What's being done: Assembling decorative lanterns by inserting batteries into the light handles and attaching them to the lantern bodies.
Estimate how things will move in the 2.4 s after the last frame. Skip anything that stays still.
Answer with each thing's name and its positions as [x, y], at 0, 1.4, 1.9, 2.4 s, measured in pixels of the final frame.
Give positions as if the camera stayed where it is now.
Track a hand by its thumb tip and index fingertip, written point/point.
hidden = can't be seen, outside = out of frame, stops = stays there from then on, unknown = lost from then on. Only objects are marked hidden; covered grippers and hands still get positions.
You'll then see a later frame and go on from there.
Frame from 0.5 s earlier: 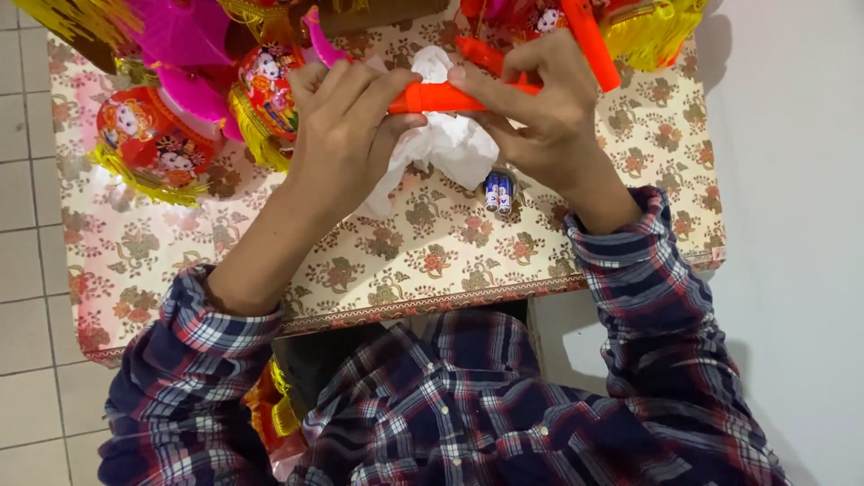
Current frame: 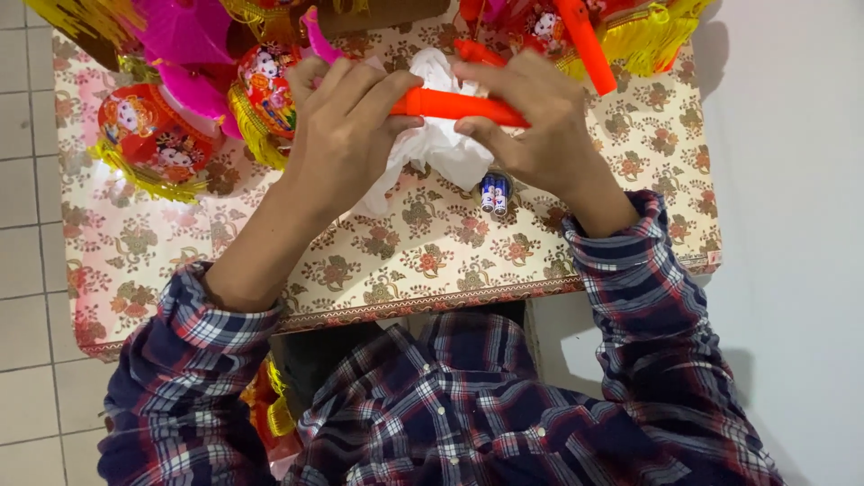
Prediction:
red-orange plastic lantern handle: [432, 104] [441, 97] [438, 84] [429, 74]
left hand: [431, 107]/[412, 83] [425, 110]/[413, 86] [417, 101]/[403, 67] [401, 79]/[390, 60]
right hand: [459, 123]/[464, 76] [505, 81]/[504, 55] [533, 58]/[520, 59] [516, 61]/[514, 51]

